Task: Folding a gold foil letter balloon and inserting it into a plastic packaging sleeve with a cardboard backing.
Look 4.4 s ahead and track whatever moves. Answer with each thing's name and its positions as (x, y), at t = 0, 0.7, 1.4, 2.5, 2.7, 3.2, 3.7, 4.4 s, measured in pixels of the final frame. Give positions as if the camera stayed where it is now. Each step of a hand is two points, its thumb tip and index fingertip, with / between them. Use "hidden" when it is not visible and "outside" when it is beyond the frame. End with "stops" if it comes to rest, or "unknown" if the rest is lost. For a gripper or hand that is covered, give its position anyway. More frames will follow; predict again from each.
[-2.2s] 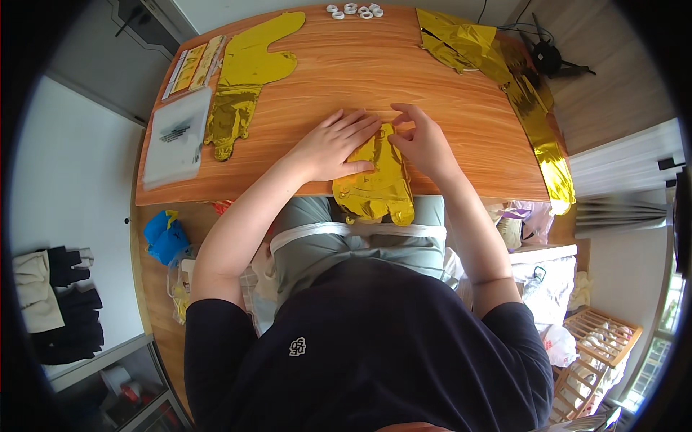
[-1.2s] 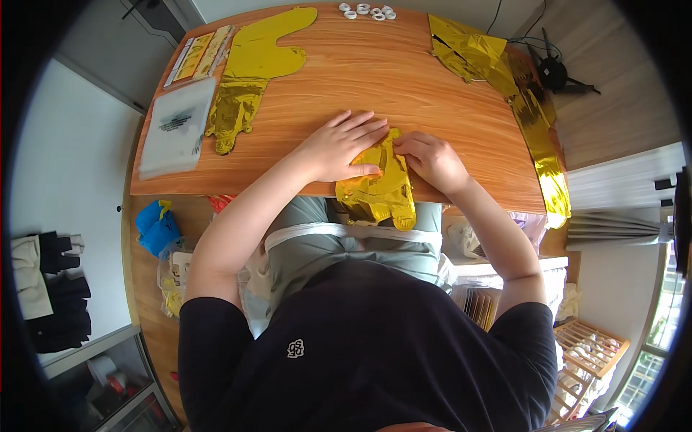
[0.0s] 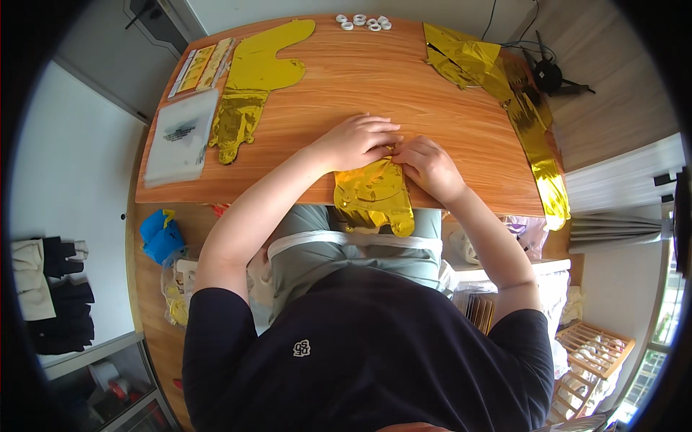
left hand: (386, 152)/(398, 139) (387, 154)/(399, 139) (386, 151)/(402, 134) (383, 177)/(399, 143) (383, 186)/(399, 145) (384, 185)/(400, 144) (381, 175)/(399, 145) (383, 183)/(402, 145)
right hand: (405, 164)/(399, 159) (408, 170)/(403, 164) (407, 167)/(403, 162) (408, 184)/(397, 170) (407, 188)/(398, 173) (404, 188)/(401, 178) (406, 182)/(401, 175) (406, 190)/(400, 179)

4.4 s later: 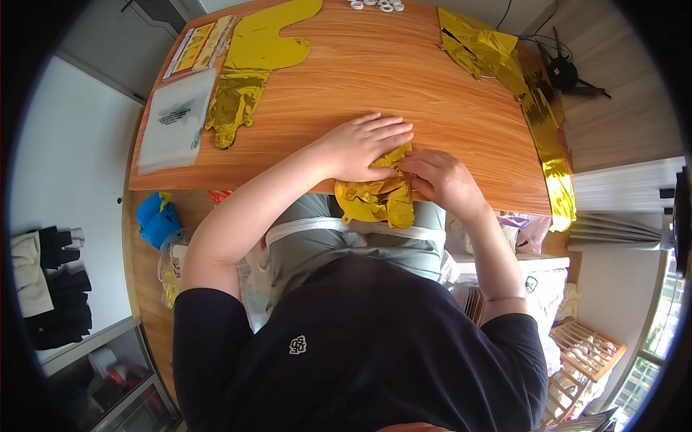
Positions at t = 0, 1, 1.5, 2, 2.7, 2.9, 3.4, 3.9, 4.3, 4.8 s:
gold foil letter balloon: (376, 184) (380, 179) (375, 165) (371, 166) (374, 164) (377, 165) (385, 168) stops
left hand: (390, 172)/(412, 134) (377, 203)/(409, 131) (377, 166)/(406, 119) (371, 157)/(389, 137) (367, 159)/(380, 134) (367, 163)/(376, 137) (380, 165)/(375, 134) (380, 165)/(397, 138) (379, 162)/(389, 132) (379, 162)/(387, 132)
right hand: (414, 182)/(409, 170) (414, 191)/(403, 173) (402, 168)/(404, 154) (392, 162)/(399, 147) (388, 187)/(390, 174) (392, 185)/(392, 173) (398, 186)/(403, 171) (403, 185)/(409, 176) (411, 205)/(419, 200) (414, 205)/(423, 210)

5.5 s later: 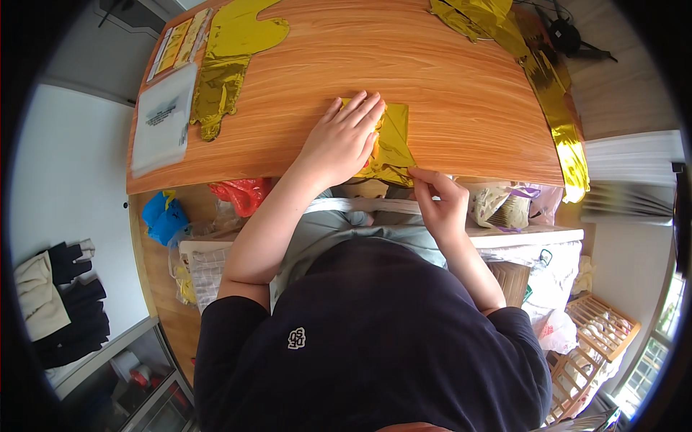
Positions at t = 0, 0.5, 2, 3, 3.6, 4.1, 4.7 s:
gold foil letter balloon: (378, 141) (381, 143) (364, 138) (366, 139) (363, 134) (364, 132) (369, 135)
left hand: (372, 135)/(381, 102) (373, 135)/(382, 103) (338, 137)/(362, 95) (354, 165)/(367, 99) (383, 199)/(379, 146) (351, 196)/(367, 150) (363, 142)/(371, 101)
right hand: (419, 180)/(415, 171) (434, 189)/(426, 176) (389, 126)/(394, 122) (389, 124)/(397, 120) (397, 126)/(405, 112) (390, 171)/(379, 154) (394, 164)/(383, 151)

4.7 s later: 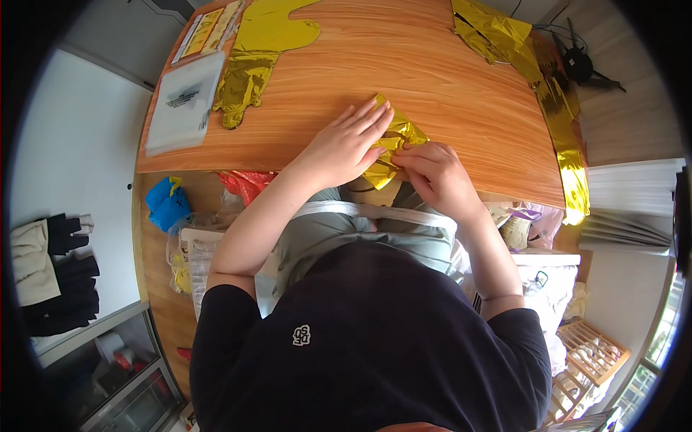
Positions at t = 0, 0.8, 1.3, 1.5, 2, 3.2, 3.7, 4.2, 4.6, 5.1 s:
gold foil letter balloon: (386, 143) (382, 144) (379, 147) (379, 146) (372, 147) (364, 138) stops
left hand: (379, 149)/(391, 111) (381, 162)/(400, 117) (376, 157)/(401, 125) (375, 155)/(397, 124) (372, 132)/(386, 88) (350, 136)/(328, 107) (349, 132)/(345, 123) (350, 140)/(344, 127) (337, 156)/(324, 159) (336, 159)/(330, 152)
right hand: (407, 172)/(398, 159) (393, 165)/(390, 150) (393, 165)/(390, 144) (401, 165)/(396, 131) (385, 146)/(384, 131) (379, 123)/(389, 119) (380, 121)/(392, 123) (375, 140)/(380, 127) (378, 148)/(379, 131) (377, 147)/(379, 130)

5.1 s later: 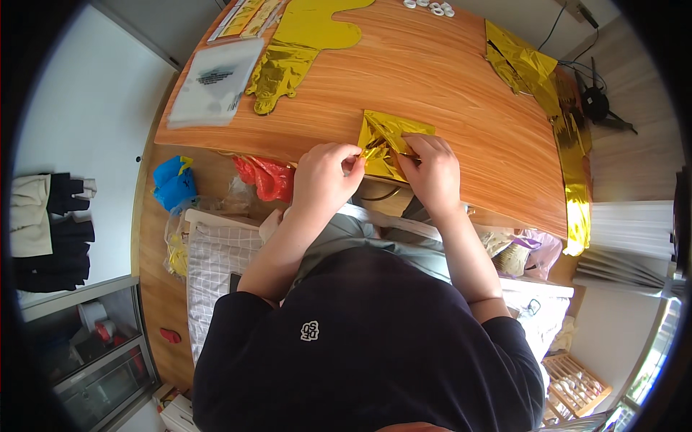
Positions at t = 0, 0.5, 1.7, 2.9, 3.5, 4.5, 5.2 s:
left hand: (361, 160)/(357, 153) (365, 170)/(371, 162) (349, 167)/(346, 167) (353, 183)/(361, 164) (353, 189)/(372, 167) (365, 189)/(380, 148) (364, 185)/(378, 151)
right hand: (402, 155)/(406, 140) (402, 161)/(386, 128) (404, 156)/(381, 130) (403, 161)/(379, 130) (401, 162)/(380, 132) (382, 176)/(392, 146) (403, 202)/(395, 181)

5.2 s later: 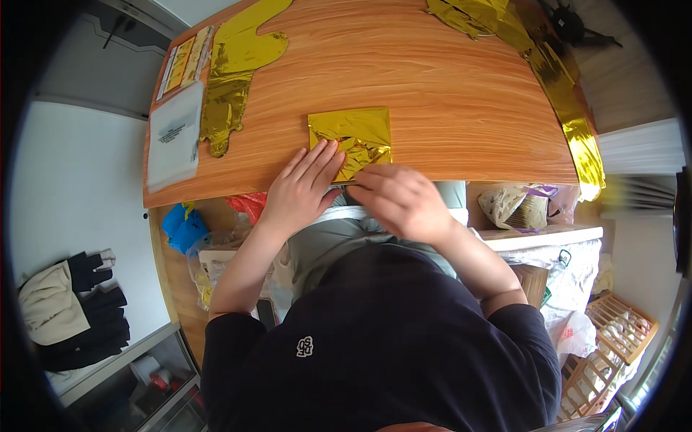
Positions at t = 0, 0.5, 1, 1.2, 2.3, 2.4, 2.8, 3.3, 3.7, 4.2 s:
gold foil letter balloon: (350, 143) (351, 143) (354, 145) (371, 146) (388, 156) (387, 155) (413, 147) (512, 122) (508, 153) (514, 177)
printed cardboard backing card: (182, 63) (182, 63) (182, 63) (182, 63) (177, 65) (176, 64) (178, 21) (365, 95) (394, 121) (394, 121)
left hand: (339, 191)/(340, 152) (332, 190)/(327, 141) (247, 121)/(240, 94) (202, 84)/(198, 77) (203, 58)/(209, 48) (199, 59)/(205, 47) (160, 42)/(157, 37) (314, 99)/(323, 86) (323, 52)/(309, 51) outside
right hand: (376, 200)/(357, 183) (348, 190)/(340, 162) (365, 185)/(341, 169) (382, 189)/(360, 175) (398, 193)/(379, 181) (397, 193)/(377, 181) (429, 178)/(421, 167) (535, 141)/(527, 123) (532, 159)/(532, 152) (536, 181)/(538, 174)

